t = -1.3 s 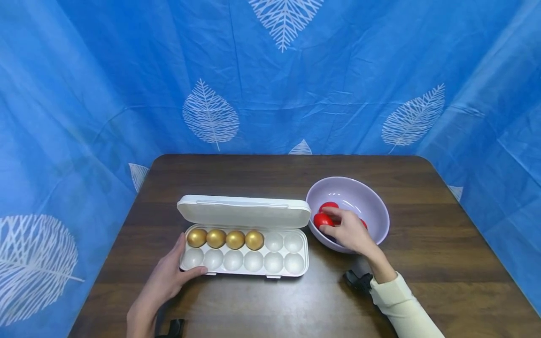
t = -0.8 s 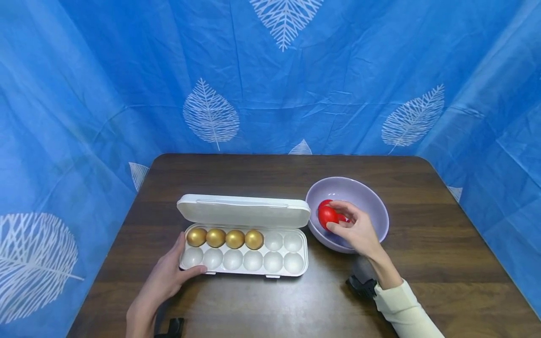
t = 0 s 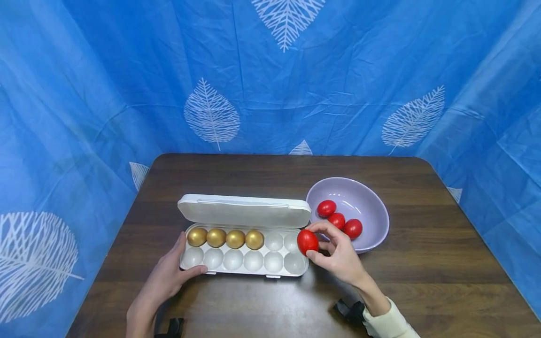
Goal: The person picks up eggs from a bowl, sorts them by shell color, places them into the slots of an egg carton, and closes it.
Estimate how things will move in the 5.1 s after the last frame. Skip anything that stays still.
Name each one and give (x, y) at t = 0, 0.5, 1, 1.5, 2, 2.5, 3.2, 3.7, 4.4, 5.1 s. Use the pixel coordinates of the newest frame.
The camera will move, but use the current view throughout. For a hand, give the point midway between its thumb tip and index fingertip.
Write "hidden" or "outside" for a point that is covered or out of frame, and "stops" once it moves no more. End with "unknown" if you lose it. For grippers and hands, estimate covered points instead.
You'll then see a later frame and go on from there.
red egg: (308, 242) (268, 255) (233, 252) (201, 253) (192, 255) stops
right hand: (308, 242) (265, 256) (226, 252) (196, 253) (187, 255) (187, 256) (193, 269) (229, 265) (283, 251) (324, 226)

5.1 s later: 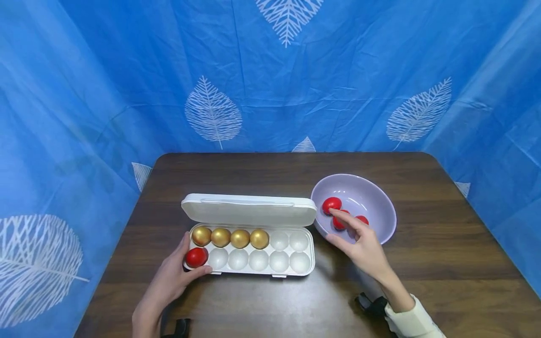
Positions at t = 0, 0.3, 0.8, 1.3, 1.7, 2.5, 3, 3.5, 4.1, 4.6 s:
red egg: (341, 221) (341, 221) (341, 219) (339, 220) (338, 216) (315, 238) (275, 250) (232, 262) (218, 260) (217, 259)
right hand: (329, 225) (337, 215) (338, 214) (337, 217) (339, 214) (315, 237) (275, 248) (229, 259) (210, 263) (208, 263)

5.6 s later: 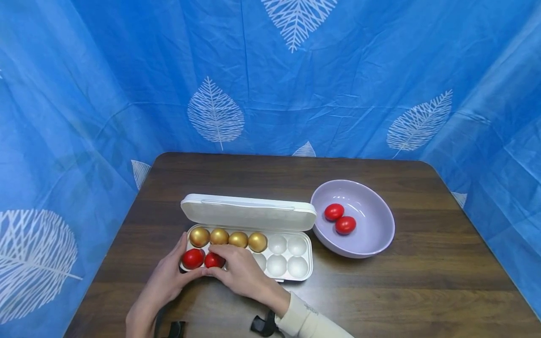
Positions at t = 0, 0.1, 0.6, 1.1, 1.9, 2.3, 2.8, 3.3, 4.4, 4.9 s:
red egg: (345, 224) (345, 224) (345, 224) (345, 224) (345, 224) (348, 227) (347, 226) (347, 226) (344, 222) (324, 242)
right hand: (205, 263) (208, 262) (235, 265) (288, 256) (343, 226) (347, 220) (342, 226) (343, 224) (346, 223) (325, 242)

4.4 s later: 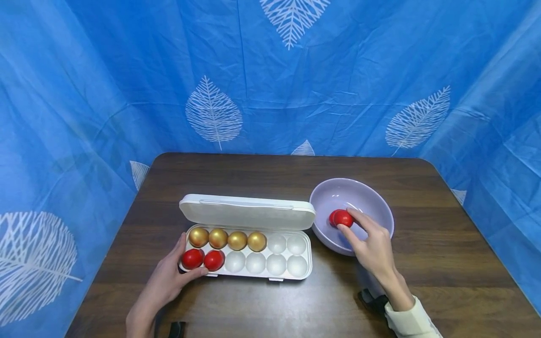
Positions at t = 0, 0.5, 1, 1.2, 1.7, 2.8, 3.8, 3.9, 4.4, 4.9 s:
red egg: (342, 219) (323, 238) (280, 253) (264, 258) (242, 259) (235, 263) stops
right hand: (345, 221) (324, 240) (280, 254) (264, 258) (239, 259) (229, 264) (283, 260) (291, 258) (320, 249) (337, 230)

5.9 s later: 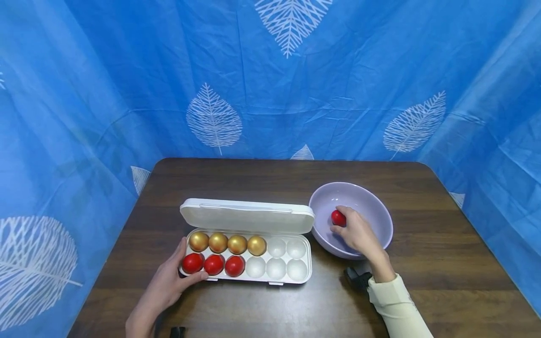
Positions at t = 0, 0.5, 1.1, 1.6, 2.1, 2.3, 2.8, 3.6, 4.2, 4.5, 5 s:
red egg: (339, 219) (340, 223) (336, 219) (336, 214) (335, 221) (329, 227) (291, 249) (256, 262) (254, 265) stops
right hand: (336, 219) (337, 222) (334, 217) (337, 212) (338, 221) (329, 228) (292, 251) (253, 266) (248, 270) (248, 269) (263, 247)

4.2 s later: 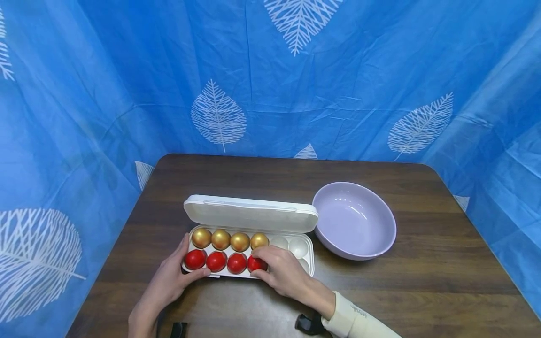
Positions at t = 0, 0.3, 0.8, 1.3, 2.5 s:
white egg carton with hinged lid: (250, 238) (250, 238) (250, 238) (250, 238) (248, 252)
right hand: (251, 268) (251, 268) (268, 247) (295, 209) (277, 274)

